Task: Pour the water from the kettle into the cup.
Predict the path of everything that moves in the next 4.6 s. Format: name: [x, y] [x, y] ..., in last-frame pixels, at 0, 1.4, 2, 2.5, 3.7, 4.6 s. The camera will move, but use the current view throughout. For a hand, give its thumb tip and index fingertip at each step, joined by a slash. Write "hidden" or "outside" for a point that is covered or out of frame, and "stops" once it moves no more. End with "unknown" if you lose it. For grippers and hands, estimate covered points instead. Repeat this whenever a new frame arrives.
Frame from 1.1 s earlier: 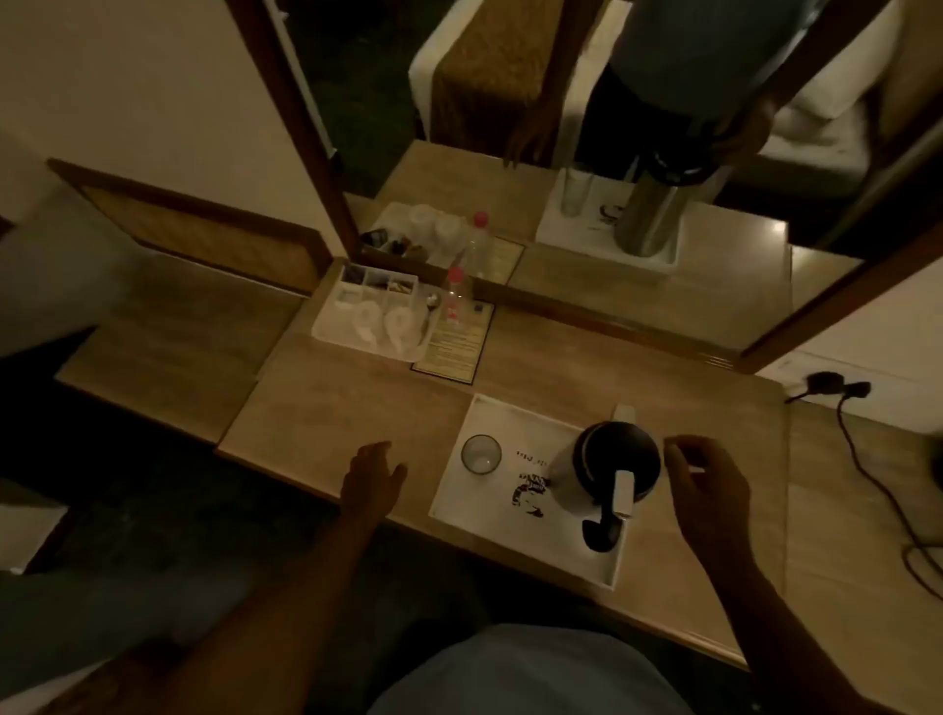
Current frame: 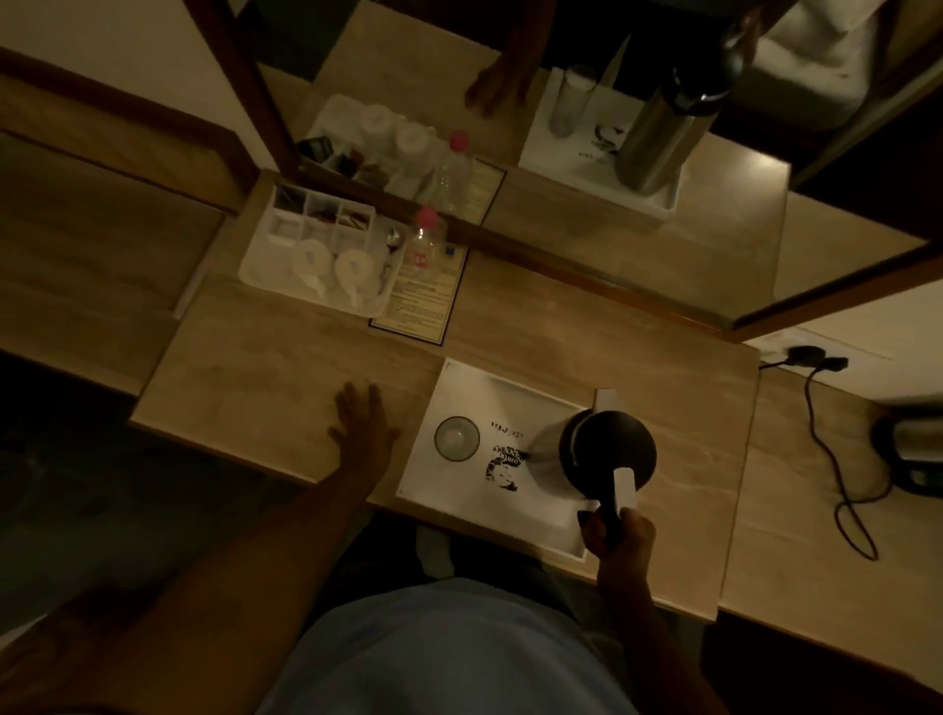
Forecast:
steel kettle with black lid: [601, 457] [519, 492] stops
right hand: [606, 506]/[602, 538] [542, 480]/[558, 524] [529, 478]/[538, 518] [529, 472]/[537, 514] [530, 465]/[542, 511] [530, 464]/[544, 513]

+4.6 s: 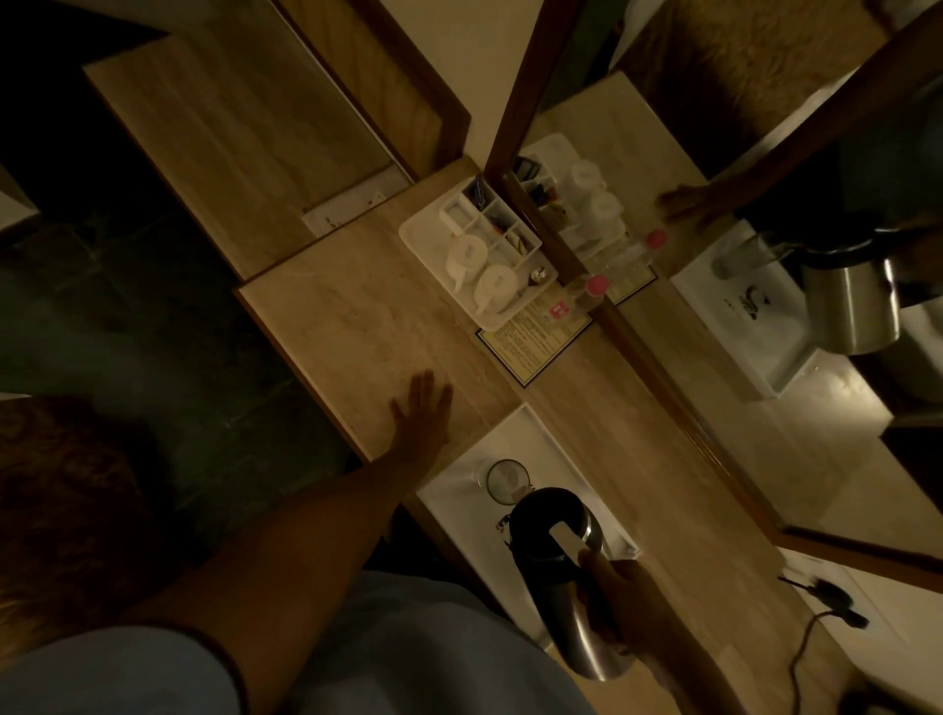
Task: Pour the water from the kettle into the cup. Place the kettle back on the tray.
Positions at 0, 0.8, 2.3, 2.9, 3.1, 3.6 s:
steel kettle with black lid: [569, 576] [567, 574] [560, 563] [614, 579] [612, 587] [601, 601]
right hand: [582, 555]/[582, 609] [576, 545]/[574, 591] [594, 598]/[585, 626] [593, 652]/[601, 659] [590, 657]/[592, 645] [579, 661]/[567, 661]

